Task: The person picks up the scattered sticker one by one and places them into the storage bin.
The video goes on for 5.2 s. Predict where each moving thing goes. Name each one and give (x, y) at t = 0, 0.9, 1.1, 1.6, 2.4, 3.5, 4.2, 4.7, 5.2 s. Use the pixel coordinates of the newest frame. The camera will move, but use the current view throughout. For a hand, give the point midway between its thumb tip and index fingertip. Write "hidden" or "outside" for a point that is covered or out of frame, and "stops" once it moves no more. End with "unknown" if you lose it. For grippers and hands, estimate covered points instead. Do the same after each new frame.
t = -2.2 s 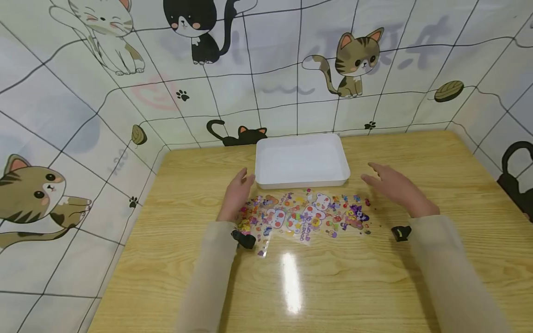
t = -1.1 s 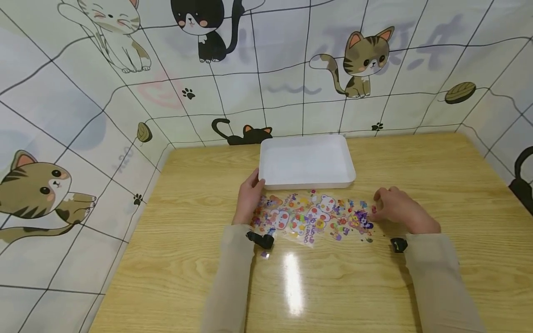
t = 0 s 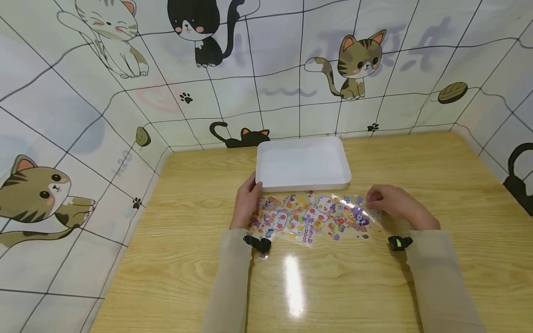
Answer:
clear sticker sheet with purple figures: (353, 212) (353, 204) (352, 200) (352, 190) (344, 177) (338, 176) (329, 168) (324, 158) (318, 159)
right hand: (372, 204) (372, 190) (373, 185) (376, 176) (372, 169) (367, 170) (360, 167) (347, 163) (340, 162)

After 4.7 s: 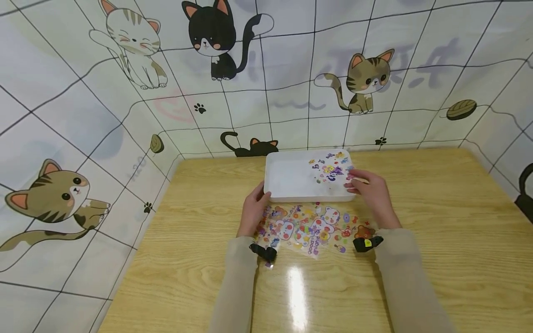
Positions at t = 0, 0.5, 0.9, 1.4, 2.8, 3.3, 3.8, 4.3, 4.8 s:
clear sticker sheet with purple figures: (331, 169) (325, 170) (322, 167) (320, 167) (317, 172) stops
right hand: (355, 174) (347, 173) (342, 170) (338, 168) (334, 178) (333, 178) (332, 175) (337, 172) (350, 178)

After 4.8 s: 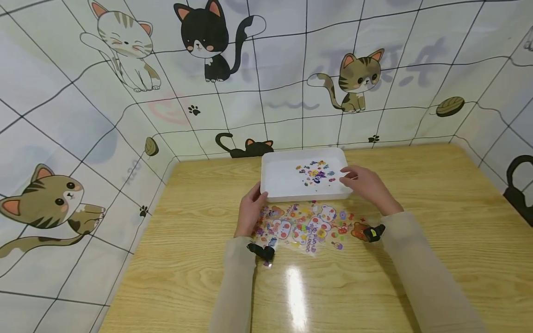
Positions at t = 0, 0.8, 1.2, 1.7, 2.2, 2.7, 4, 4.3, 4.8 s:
right hand: (345, 175) (358, 193) (364, 205) (364, 216) (360, 223) (360, 224) (357, 221) (358, 215) (365, 213)

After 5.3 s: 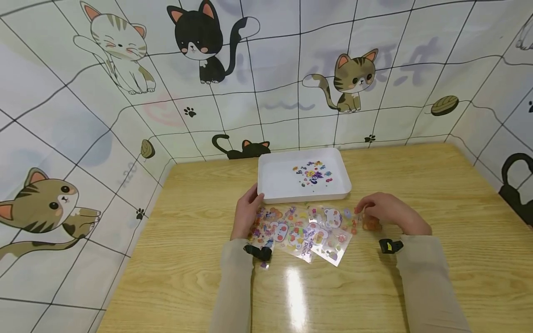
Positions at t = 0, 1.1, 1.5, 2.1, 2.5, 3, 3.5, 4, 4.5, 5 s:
clear sticker sheet with brown bear: (346, 218) (344, 205) (343, 195) (340, 184) (337, 178) (331, 178) (321, 173) (312, 168) (298, 171) (292, 176)
right hand: (366, 212) (365, 198) (366, 191) (364, 181) (362, 177) (355, 176) (343, 172) (332, 167) (317, 167) (310, 169)

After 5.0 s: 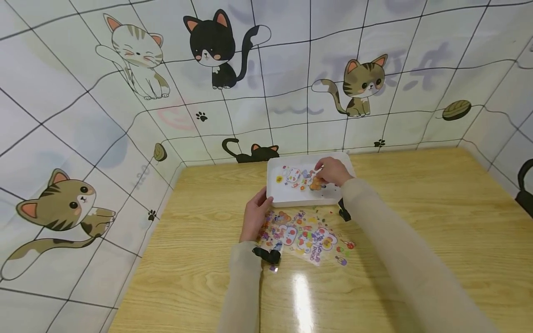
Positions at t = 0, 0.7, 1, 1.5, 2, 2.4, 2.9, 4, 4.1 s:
right hand: (319, 173) (320, 174) (320, 175) (320, 176) (320, 176) (320, 176) (321, 175) (330, 170) (334, 174)

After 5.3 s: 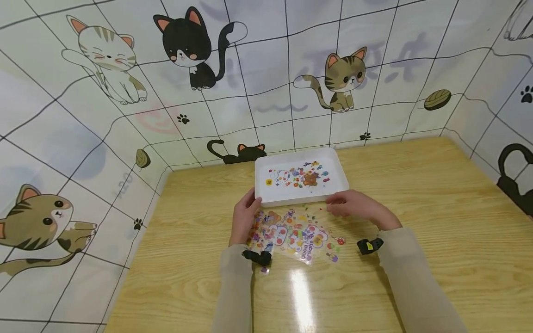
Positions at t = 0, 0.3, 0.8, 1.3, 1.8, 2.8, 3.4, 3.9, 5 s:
clear sticker sheet with white bunny and fruit: (324, 241) (324, 241) (324, 241) (324, 241) (326, 239) (328, 237) (328, 236) (329, 233) (337, 228)
right hand: (331, 206) (332, 208) (330, 217) (321, 223) (322, 219) (325, 218) (326, 218) (325, 215) (332, 211)

